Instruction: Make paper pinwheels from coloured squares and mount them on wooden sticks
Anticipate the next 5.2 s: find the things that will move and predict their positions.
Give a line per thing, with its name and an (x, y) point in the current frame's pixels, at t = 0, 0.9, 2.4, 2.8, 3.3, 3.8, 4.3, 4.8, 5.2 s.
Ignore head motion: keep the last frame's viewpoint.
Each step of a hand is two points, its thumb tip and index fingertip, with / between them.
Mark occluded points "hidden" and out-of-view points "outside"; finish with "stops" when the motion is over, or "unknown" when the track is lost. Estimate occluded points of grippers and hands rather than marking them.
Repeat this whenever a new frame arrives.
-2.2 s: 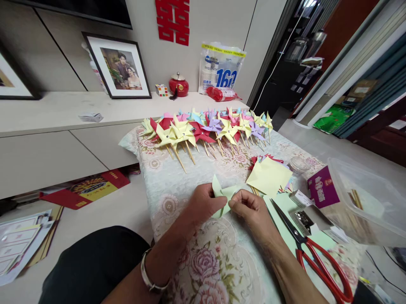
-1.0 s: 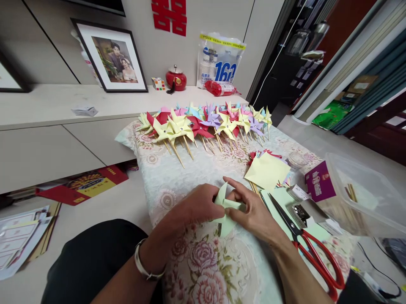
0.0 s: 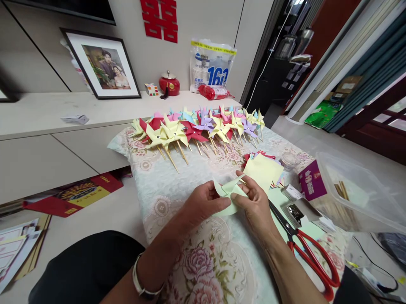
light green paper pinwheel: (228, 196) (218, 195) (214, 196) (215, 195) (216, 196) (216, 197) (216, 192) stops
left hand: (232, 201)/(229, 191) (219, 196)/(222, 191) (217, 199)/(223, 193) (219, 199)/(222, 196) (219, 199)/(218, 198) (219, 200)/(219, 199) (220, 196)/(221, 193) (223, 191)/(220, 185) (224, 195)/(218, 188)
right hand: (231, 193)/(235, 174) (229, 193)/(232, 178) (220, 204)/(222, 209) (224, 204)/(227, 208) (223, 203)/(229, 208) (223, 204)/(228, 208) (230, 191)/(228, 194) unknown

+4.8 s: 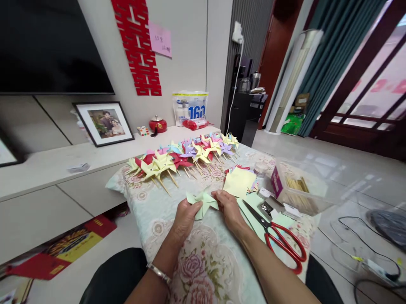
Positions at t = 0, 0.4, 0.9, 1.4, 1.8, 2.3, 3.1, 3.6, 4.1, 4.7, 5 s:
light green paper pinwheel: (203, 203) (201, 204) (218, 230) (218, 231) (218, 230) (216, 227) (207, 205) (210, 207) (210, 208) (215, 214) (215, 215)
small metal thumbtack: hidden hidden hidden hidden hidden hidden hidden hidden (228, 209) (222, 221) (222, 219)
left hand: (204, 201)/(203, 197) (204, 203)/(201, 200) (219, 229)/(217, 227) (220, 231)/(216, 229) (221, 231)/(217, 229) (218, 228)/(215, 224) (208, 210)/(203, 210) (212, 210)/(211, 210) (212, 210)/(211, 209) (220, 214)/(218, 212) (220, 214)/(217, 213)

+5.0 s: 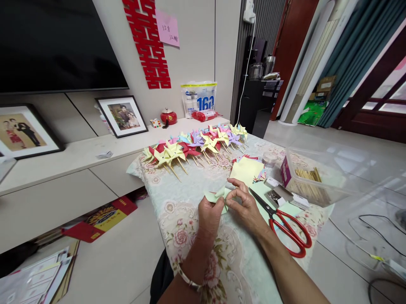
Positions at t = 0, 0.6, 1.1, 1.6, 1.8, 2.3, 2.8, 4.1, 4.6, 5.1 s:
right hand: (226, 200)/(227, 203) (227, 199)/(228, 202) (227, 199)/(229, 202) (227, 200)/(229, 203) (227, 200)/(229, 203) (227, 199)/(229, 204) (225, 198)/(228, 181) (226, 199)/(227, 185) stops

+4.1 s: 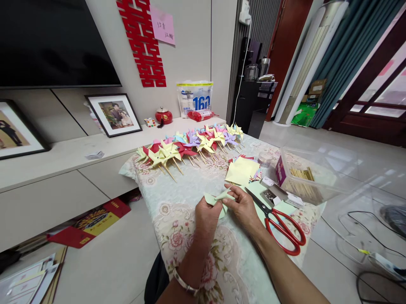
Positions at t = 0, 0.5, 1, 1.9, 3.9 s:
right hand: (223, 200)/(224, 186) (223, 200)/(224, 187) (223, 198)/(225, 187) (268, 165)/(265, 161) (278, 168)/(280, 171)

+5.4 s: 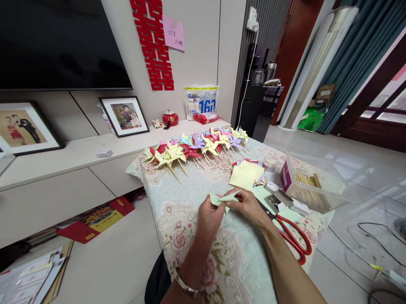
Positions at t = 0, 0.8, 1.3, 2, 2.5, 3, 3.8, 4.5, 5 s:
light green paper pinwheel: (223, 200) (223, 228) (223, 228) (220, 233) (219, 234) (221, 234) (221, 229) (222, 217) (226, 218)
wooden stick: hidden (221, 212) (216, 200) (214, 204) (213, 206) (211, 205) (213, 201) (209, 194) (221, 200)
left hand: (227, 203)/(224, 199) (204, 194)/(219, 198) (208, 193)/(209, 190) (212, 195)/(215, 189) (211, 195)/(216, 192) (209, 194)/(209, 189) (213, 196)/(213, 192) (208, 195)/(192, 182) (220, 203)/(223, 198)
right hand: (224, 203)/(225, 199) (226, 228)/(224, 223) (224, 231)/(224, 225) (222, 236)/(221, 231) (221, 237)/(222, 234) (223, 237)/(222, 231) (223, 231)/(223, 226) (223, 219)/(226, 216) (228, 222)/(228, 218)

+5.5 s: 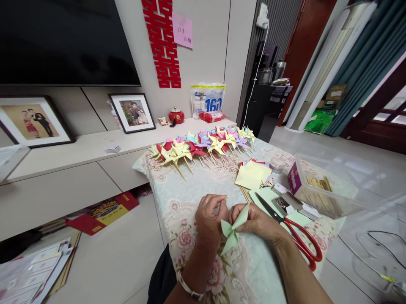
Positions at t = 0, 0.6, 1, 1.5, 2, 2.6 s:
light green paper pinwheel: (233, 229) (233, 226) (235, 218) (249, 193) (243, 195) (236, 197)
wooden stick: (221, 203) (222, 199) (219, 196) (219, 210) (226, 201) (227, 224)
left hand: (224, 202)/(229, 198) (223, 200)/(226, 196) (221, 195)/(220, 194) (223, 196)/(216, 192) (228, 203)/(226, 193) (240, 202)/(234, 200)
right hand: (234, 232)/(234, 226) (234, 230)/(235, 226) (237, 220)/(237, 216) (249, 196)/(249, 191) unknown

